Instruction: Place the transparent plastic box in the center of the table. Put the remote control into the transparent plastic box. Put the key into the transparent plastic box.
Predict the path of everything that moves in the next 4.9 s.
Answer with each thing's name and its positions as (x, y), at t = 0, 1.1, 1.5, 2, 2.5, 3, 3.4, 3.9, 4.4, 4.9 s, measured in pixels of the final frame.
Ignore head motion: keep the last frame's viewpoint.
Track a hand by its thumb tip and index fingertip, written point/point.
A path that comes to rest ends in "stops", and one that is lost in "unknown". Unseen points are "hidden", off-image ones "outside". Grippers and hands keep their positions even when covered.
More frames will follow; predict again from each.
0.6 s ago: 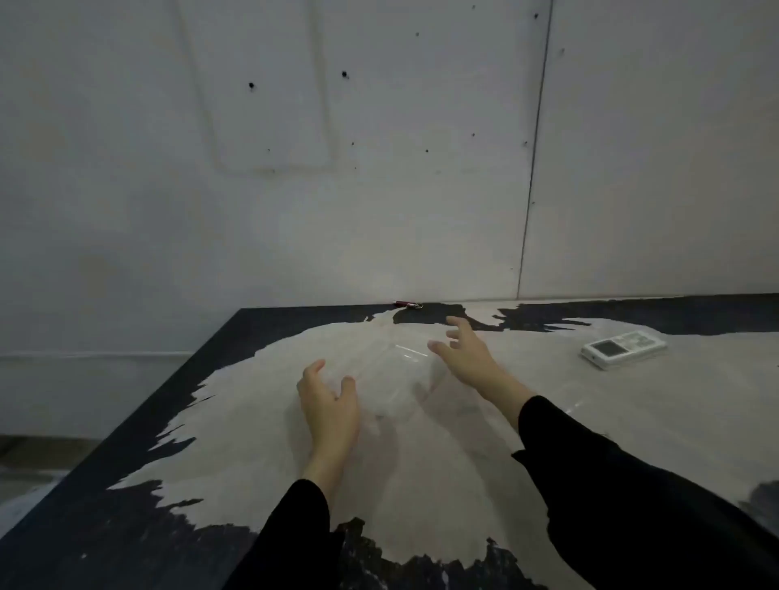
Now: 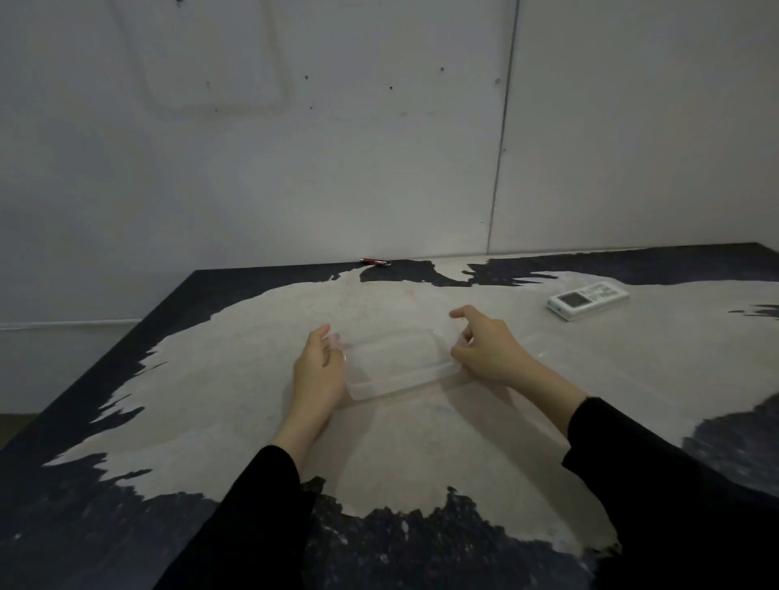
transparent plastic box: (398, 360) (466, 393) stops
white remote control: (587, 299) (573, 290) (468, 345) (467, 371) stops
red key with metal ring: (375, 262) (375, 262) (375, 262) (375, 262) (375, 262) (384, 261) (406, 271) (451, 293) (464, 368) (464, 417)
left hand: (337, 343)/(332, 324) (400, 356)/(402, 336) (397, 355)/(402, 334) (396, 355)/(399, 334) (379, 308)/(385, 298) (379, 267)/(383, 256) (387, 261)/(387, 262) (453, 293)/(460, 289) (472, 374)/(477, 370) (473, 383)/(463, 383)
right hand: (458, 347)/(453, 319) (558, 310)/(551, 280) (453, 364)/(443, 330) (450, 385)/(437, 355) (514, 323)/(504, 321) (525, 337)/(513, 332) (525, 336)/(514, 333) (528, 319)/(511, 308) (515, 365)/(498, 368) (511, 360)/(499, 365)

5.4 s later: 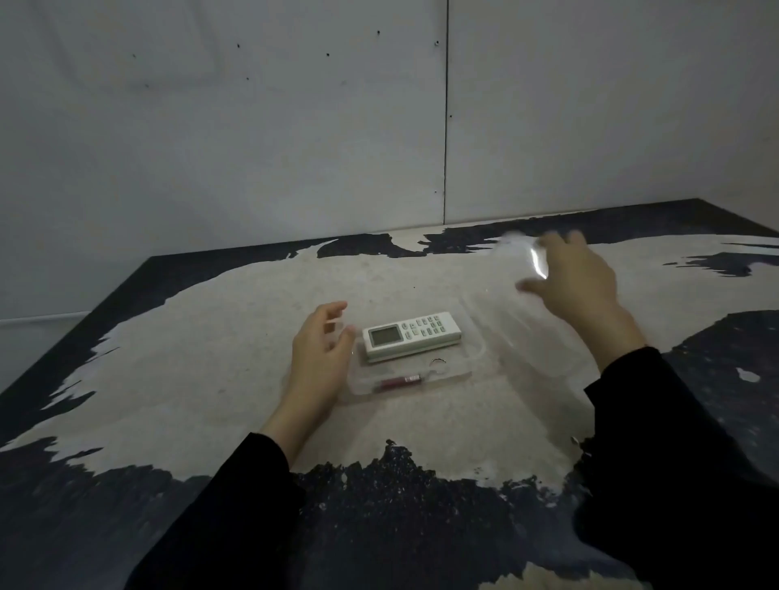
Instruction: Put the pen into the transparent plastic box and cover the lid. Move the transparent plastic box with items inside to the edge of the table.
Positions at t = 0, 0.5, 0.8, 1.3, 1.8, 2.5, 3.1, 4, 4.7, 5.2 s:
transparent plastic box: (416, 356) (416, 356) (416, 356) (416, 356) (416, 356) (416, 356) (416, 356) (416, 356) (371, 351) (209, 320)
white remote control: (411, 335) (411, 335) (411, 335) (411, 335) (411, 335) (411, 335) (411, 335) (411, 335) (375, 336) (212, 306)
red key with metal ring: (408, 378) (408, 378) (408, 378) (408, 378) (408, 378) (408, 378) (408, 378) (408, 378) (371, 376) (203, 338)
transparent plastic lid: (536, 304) (411, 335) (402, 336) (401, 336) (403, 336) (402, 334) (404, 336) (413, 335) (370, 332) (206, 305)
left hand: (350, 322)/(349, 303) (333, 311)/(348, 310) (342, 320)/(344, 308) (344, 321)/(341, 307) (376, 316)/(366, 292) (386, 333)/(368, 296) (367, 332)/(377, 308) (345, 311)/(339, 285) (323, 355)/(298, 328) (153, 327)/(147, 314)
right hand: (513, 286)/(540, 248) (407, 342)/(389, 336) (395, 365)/(378, 358) (413, 319)/(412, 305) (410, 332)/(405, 304) (410, 327)/(417, 298) (394, 326)/(397, 301) (460, 304)/(463, 285) (425, 340)/(422, 326) (240, 311)/(250, 308)

